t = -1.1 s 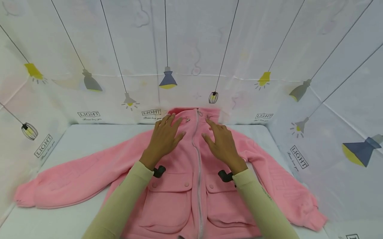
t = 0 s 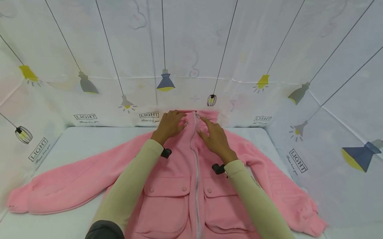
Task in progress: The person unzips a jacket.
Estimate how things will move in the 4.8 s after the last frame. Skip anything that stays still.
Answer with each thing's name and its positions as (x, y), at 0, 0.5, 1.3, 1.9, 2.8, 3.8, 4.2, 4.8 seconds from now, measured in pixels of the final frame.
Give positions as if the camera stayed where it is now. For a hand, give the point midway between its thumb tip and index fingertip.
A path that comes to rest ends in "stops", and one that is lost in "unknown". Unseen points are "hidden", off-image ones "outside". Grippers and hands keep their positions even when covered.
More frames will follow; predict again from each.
left hand: (191, 119) (193, 118) (196, 117) (201, 120) (199, 120) stops

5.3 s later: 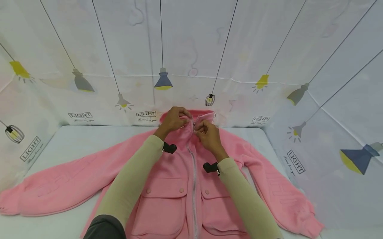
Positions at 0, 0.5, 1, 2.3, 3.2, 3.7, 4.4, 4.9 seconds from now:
left hand: (194, 119) (192, 117) (190, 114) (185, 111) (179, 108) (177, 107) (174, 107) (172, 106)
right hand: (200, 130) (199, 134) (198, 137) (198, 141) (198, 145) (198, 147) (199, 150) (199, 152)

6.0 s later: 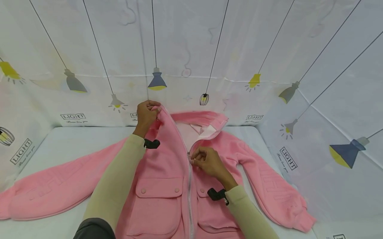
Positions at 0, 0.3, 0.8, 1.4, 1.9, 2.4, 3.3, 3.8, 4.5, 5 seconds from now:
right hand: (196, 160) (196, 163) (197, 167) (197, 172) (198, 174) (200, 177) (201, 180) (200, 183) (199, 190) (199, 192)

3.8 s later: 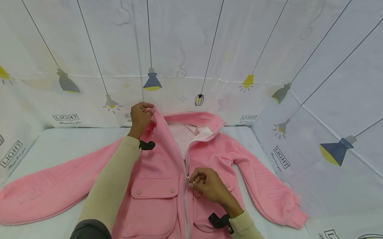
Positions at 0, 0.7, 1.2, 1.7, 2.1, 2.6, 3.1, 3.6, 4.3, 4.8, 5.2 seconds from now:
right hand: (196, 183) (195, 190) (195, 191) (195, 195) (195, 199) (196, 205) (197, 211) (198, 216) (199, 224) (200, 228) (201, 235)

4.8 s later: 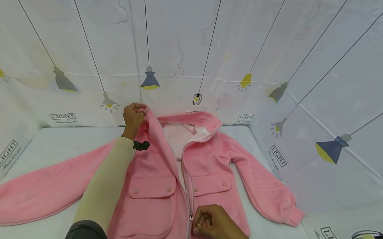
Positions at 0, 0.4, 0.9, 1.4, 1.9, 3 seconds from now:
right hand: (198, 226) (199, 233) outside outside outside (214, 235)

